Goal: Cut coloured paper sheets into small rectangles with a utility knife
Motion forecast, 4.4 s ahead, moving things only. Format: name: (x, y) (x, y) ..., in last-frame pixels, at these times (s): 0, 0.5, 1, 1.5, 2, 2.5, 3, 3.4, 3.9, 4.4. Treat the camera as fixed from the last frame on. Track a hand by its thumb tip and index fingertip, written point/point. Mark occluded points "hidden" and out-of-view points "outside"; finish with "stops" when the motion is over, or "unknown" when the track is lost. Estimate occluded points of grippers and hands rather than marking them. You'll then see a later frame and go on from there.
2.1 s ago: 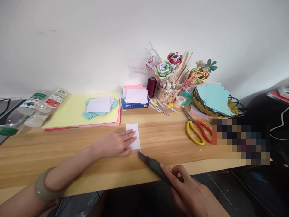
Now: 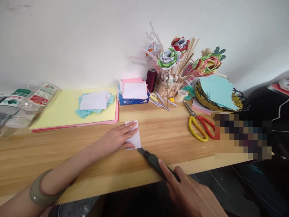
dark green utility knife: (155, 163) (156, 160) (153, 154) (151, 145) (150, 139) (150, 138) (149, 135) (156, 121) (159, 106) (159, 106)
small white paper sheet: (133, 135) (133, 135) (133, 134) (133, 135) (133, 134) (133, 133) (133, 134) (132, 135) (126, 135) (122, 114)
left hand: (134, 147)/(138, 130) (134, 147)/(138, 130) (134, 147)/(137, 127) (135, 147)/(137, 127) (135, 148)/(138, 127) (135, 148)/(137, 123) (135, 148)/(137, 122) (134, 146)/(138, 127) (124, 125)/(132, 117) (115, 109)/(115, 109)
right hand: (175, 182)/(162, 160) (174, 178)/(162, 157) (172, 171)/(159, 151) (166, 159)/(156, 143) (163, 151)/(154, 136) (163, 152)/(154, 135) (161, 149)/(153, 133) (167, 134)/(160, 120) (168, 115)/(165, 105) (163, 113)/(161, 104)

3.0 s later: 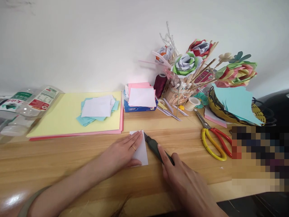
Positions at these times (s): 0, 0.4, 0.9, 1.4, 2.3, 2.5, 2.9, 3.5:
dark green utility knife: (156, 149) (164, 133) (168, 115) (170, 116) (183, 127) stops
small white paper sheet: (140, 148) (138, 150) (131, 149) (127, 124) (101, 102) (93, 99) (89, 108) (89, 108)
small white paper sheet: (142, 97) (142, 97) (142, 97) (142, 97) (141, 96) (141, 93) (147, 155) (149, 170)
left hand: (140, 163)/(144, 134) (140, 163)/(145, 139) (129, 136)/(138, 126) (120, 118)/(120, 117) (105, 113)/(100, 99) (114, 115)/(114, 100) (140, 165)/(141, 168) (136, 165)/(134, 172)
right hand: (170, 167)/(161, 147) (177, 149)/(169, 133) (178, 126)/(174, 114) (174, 125)/(171, 114) (150, 106)/(147, 105) (151, 105)/(146, 103) (159, 176)/(153, 172) (165, 166)/(167, 154)

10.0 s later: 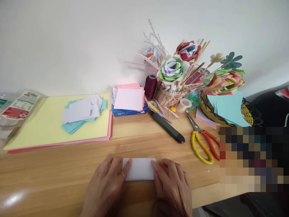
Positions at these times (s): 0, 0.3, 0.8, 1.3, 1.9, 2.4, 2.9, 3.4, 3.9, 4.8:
dark green utility knife: (168, 127) (168, 127) (168, 127) (168, 127) (168, 127) (159, 120) (172, 160) (158, 189) (156, 188) (155, 187)
small white paper sheet: (139, 169) (143, 167) (137, 169) (137, 168) (136, 172) (135, 152) stops
left hand: (117, 169)/(129, 160) (124, 172)/(130, 163) (122, 172)/(129, 162) (139, 192)/(143, 177) (104, 194)/(114, 194) (129, 166)/(137, 152) (133, 165)/(136, 153) (135, 169)/(136, 153) (137, 158)/(137, 150) (136, 159)/(142, 144)
right hand: (159, 170)/(153, 162) (127, 184)/(133, 163) (133, 203)/(145, 163) (139, 209)/(149, 165) (142, 213)/(147, 164) (166, 130)/(164, 119) (182, 173)/(173, 154) outside/(161, 190) unknown

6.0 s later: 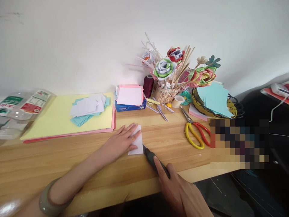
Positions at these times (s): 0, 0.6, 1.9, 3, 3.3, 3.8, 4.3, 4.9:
dark green utility knife: (154, 161) (153, 155) (151, 142) (156, 115) (160, 119) (168, 126) stops
small white paper sheet: (136, 140) (136, 140) (136, 141) (137, 141) (139, 140) (85, 108) stops
small white paper sheet: (130, 96) (130, 96) (130, 96) (130, 96) (130, 96) (130, 97) (130, 97) (133, 101)
left hand: (137, 146)/(140, 132) (138, 146)/(140, 129) (137, 147)/(138, 129) (134, 132)/(138, 127) (132, 131)/(133, 130) (79, 109)/(67, 101) (123, 115)/(125, 99) (124, 112)/(128, 105)
right hand: (164, 184)/(155, 158) (165, 178)/(154, 152) (165, 155)/(152, 140) (161, 124)/(159, 114) (143, 111)/(140, 102) (140, 107)/(135, 104) (138, 107)/(134, 103) (137, 110)/(139, 105)

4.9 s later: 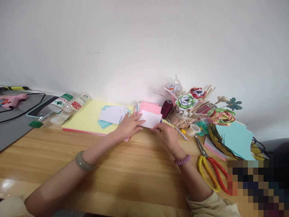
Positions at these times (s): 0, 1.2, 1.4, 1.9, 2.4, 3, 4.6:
small white paper sheet: (150, 119) (146, 167) (146, 166) (146, 165) stops
left hand: (141, 126)/(145, 121) (135, 163)/(133, 161) (134, 163)/(132, 162) (132, 160)/(135, 166) (135, 158)/(136, 164) (132, 162)/(136, 161) (133, 162)/(136, 159)
right hand: (153, 128)/(154, 124) (158, 166)/(162, 164) (157, 164)/(159, 167) (156, 164)/(157, 170) (156, 163)/(157, 170) (157, 166)/(154, 164) (159, 166)/(154, 166)

